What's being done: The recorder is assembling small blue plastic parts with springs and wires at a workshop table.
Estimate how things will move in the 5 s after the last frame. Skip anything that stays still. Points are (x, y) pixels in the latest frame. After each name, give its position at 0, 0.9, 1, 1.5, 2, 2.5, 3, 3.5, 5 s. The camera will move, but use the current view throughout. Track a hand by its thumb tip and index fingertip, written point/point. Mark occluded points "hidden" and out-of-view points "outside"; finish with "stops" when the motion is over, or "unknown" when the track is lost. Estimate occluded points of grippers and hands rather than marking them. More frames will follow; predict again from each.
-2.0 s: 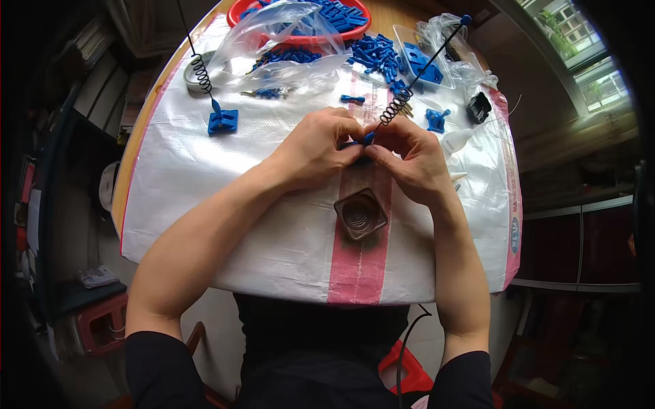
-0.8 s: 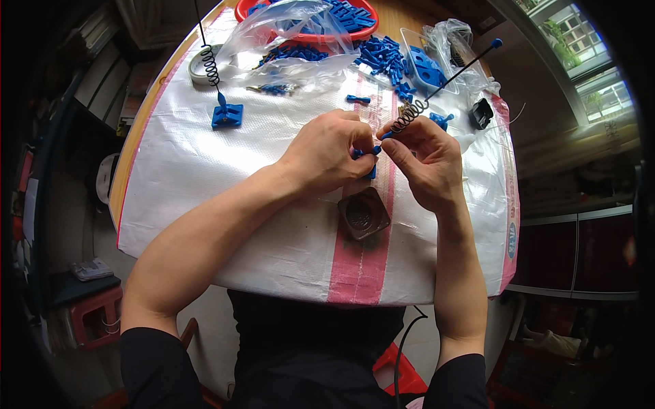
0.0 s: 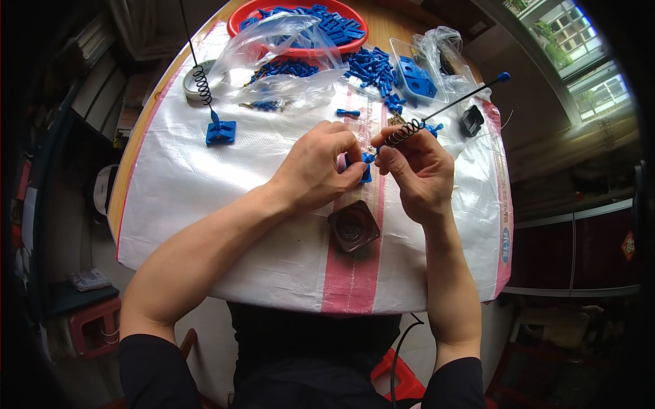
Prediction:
black coiled wire antenna with blue tip and sleeve: (405, 132) (442, 137) (439, 141) (437, 145) (439, 143) (435, 134) (423, 109) (420, 116) (432, 132)
blue plastic square base with swivel stem: (361, 171) (345, 152) (340, 151) (334, 151) (339, 152) (342, 158) (340, 159) (342, 165) (351, 168)
left hand: (359, 169)/(357, 155) (361, 150)/(361, 140) (360, 150)/(359, 141) (354, 147)/(359, 138) (356, 151)/(359, 140) (360, 161)/(360, 149) (363, 161)/(358, 155) (368, 167)/(360, 161) (372, 167)/(371, 159)
right hand: (383, 152)/(384, 134) (423, 143)/(413, 124) (420, 143)/(406, 130) (409, 147)/(404, 133) (414, 147)/(405, 131) (407, 147)/(403, 123) (404, 148)/(398, 124) (391, 149)/(382, 133) (397, 150)/(389, 143)

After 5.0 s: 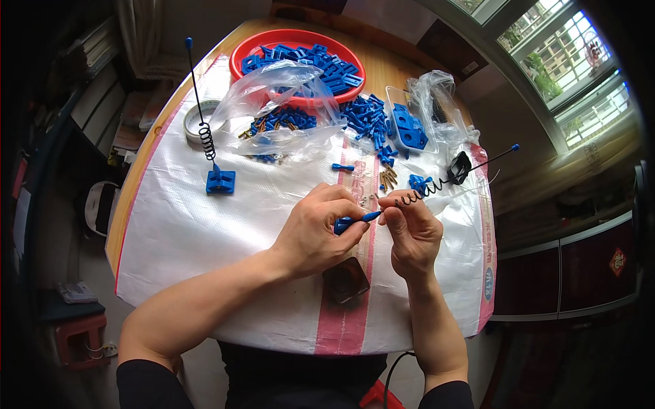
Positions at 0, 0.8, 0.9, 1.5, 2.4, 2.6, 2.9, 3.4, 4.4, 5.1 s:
black coiled wire antenna with blue tip and sleeve: (422, 192) (385, 154) (384, 154) (354, 146) (332, 137) (330, 138) (336, 146) (337, 161) (348, 178) (373, 189)
blue plastic square base with swivel stem: (344, 225) (349, 213) (348, 214) (349, 216) (335, 208) (335, 207) (336, 208) (339, 215) (339, 227) (343, 231)
left hand: (363, 224)/(363, 217) (358, 211)/(361, 202) (357, 210)/(359, 201) (346, 207)/(352, 202) (333, 195)/(339, 196) (333, 194)/(339, 198) (336, 197)/(342, 203) (338, 212)/(347, 206) (337, 224)/(345, 213) (346, 225)/(350, 219)
right hand: (388, 210)/(380, 202) (355, 229)/(362, 196) (351, 231)/(360, 197) (336, 229)/(353, 202) (323, 233)/(354, 208) (326, 235)/(357, 203) (331, 229)/(352, 195) (333, 231)/(342, 205) (335, 237)/(340, 209) (361, 223)/(362, 209)

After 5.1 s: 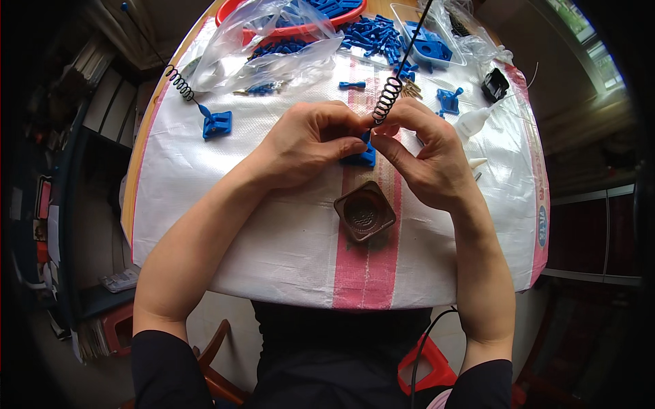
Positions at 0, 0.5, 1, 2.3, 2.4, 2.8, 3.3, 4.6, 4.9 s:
black coiled wire antenna with blue tip and sleeve: (387, 99) (403, 99) (408, 100) (400, 102) (393, 102) (391, 101) (407, 104) (411, 109) (412, 109)
blue plastic square base with swivel stem: (359, 154) (364, 157) stops
left hand: (362, 146)/(366, 139) (365, 150)/(373, 139) (368, 151)/(378, 139) (366, 150)/(375, 141) (364, 150)/(373, 141) (367, 154)/(374, 142) (368, 154)/(368, 147) (369, 157)/(369, 148) (375, 160)/(376, 144)
right hand: (378, 141)/(375, 123) (376, 139)/(378, 132) (379, 140)/(377, 132) (399, 135)/(396, 120) (391, 141)/(389, 126) (384, 145)/(383, 132) (376, 148)/(380, 134) (390, 134)/(384, 115) (397, 131)/(386, 112)

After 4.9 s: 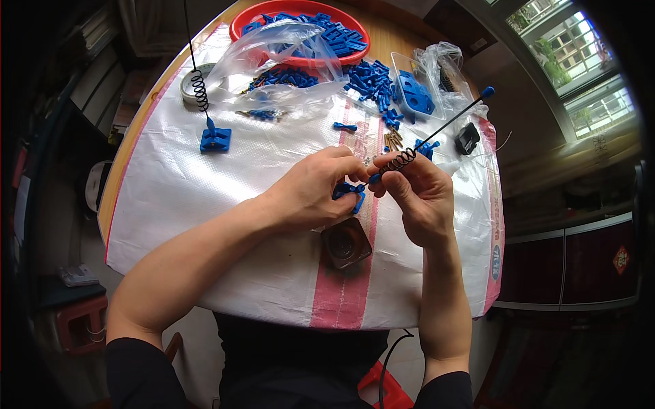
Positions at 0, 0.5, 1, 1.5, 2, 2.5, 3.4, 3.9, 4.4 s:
black coiled wire antenna with blue tip and sleeve: (400, 161) (405, 157) (455, 159) (448, 174) (423, 163) (402, 169) (447, 159) (427, 141) (422, 141)
blue plastic square base with swivel stem: (350, 196) (348, 197) (358, 179) (360, 176) (351, 186) (352, 192) (349, 192) (346, 188) (350, 194)
left hand: (357, 198)/(360, 184) (356, 202)/(362, 181) (344, 137)/(357, 138) (342, 136)/(358, 135) (374, 193)/(374, 175) (366, 194)/(365, 180) (357, 195)/(358, 187) (359, 196)/(361, 176) (348, 195)/(354, 176)
right hand: (385, 178)/(376, 159) (386, 174)/(380, 157) (433, 169)/(422, 150) (427, 179)/(418, 163) (408, 173)/(402, 162) (379, 180)/(385, 167) (427, 167)/(424, 155) (423, 149)/(406, 148) (420, 147)/(401, 145)

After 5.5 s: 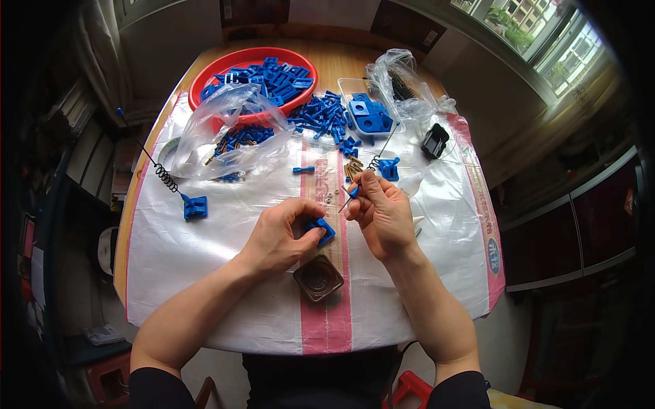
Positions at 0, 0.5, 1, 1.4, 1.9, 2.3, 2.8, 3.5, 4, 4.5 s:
black coiled wire antenna with blue tip and sleeve: (372, 166) (372, 166) (374, 170) (380, 171) (383, 178) (389, 179) (381, 182) (331, 208) (329, 215) (329, 223)
left hand: (319, 231)/(321, 214) (321, 232)/(321, 214) (326, 233)/(323, 213) (317, 219)/(322, 212) (318, 212)/(317, 209) (313, 210)/(313, 209) (317, 214)/(315, 211) (246, 152)/(265, 141) (255, 157)/(273, 153) (261, 165)/(273, 165)
right hand: (371, 172)/(357, 179) (371, 171)/(358, 181) (374, 169)/(359, 178) (372, 170)/(361, 183) (366, 179)/(356, 182) (370, 179)/(362, 184) (366, 180)/(357, 185) (340, 222)/(324, 228) (335, 227)/(328, 236) (326, 219)/(331, 246)

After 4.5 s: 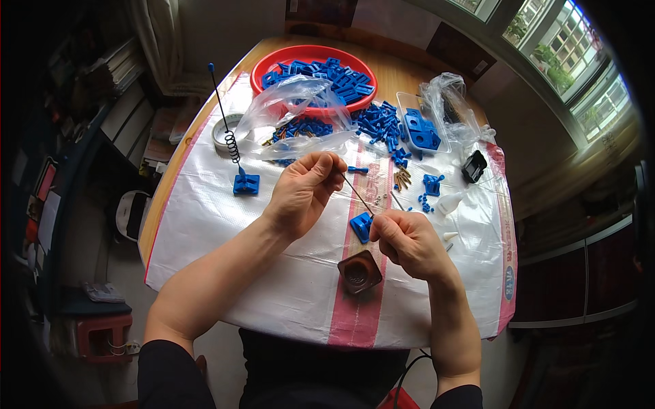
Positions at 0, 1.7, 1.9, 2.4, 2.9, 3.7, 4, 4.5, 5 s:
black coiled wire antenna with blue tip and sleeve: (379, 221) (400, 202) (398, 195) (411, 189) (432, 177) stops
left hand: (323, 155)/(335, 159) (331, 156)/(341, 157) (340, 163)/(340, 187) (364, 196)/(362, 197) (353, 208)/(368, 194) (368, 229)/(371, 218) stops
right hand: (377, 217)/(375, 243) (396, 202)/(391, 225) (401, 195)/(394, 218) (411, 185)/(399, 202) (423, 179)/(414, 181) (417, 184)/(411, 178) (415, 185)/(411, 180) unknown

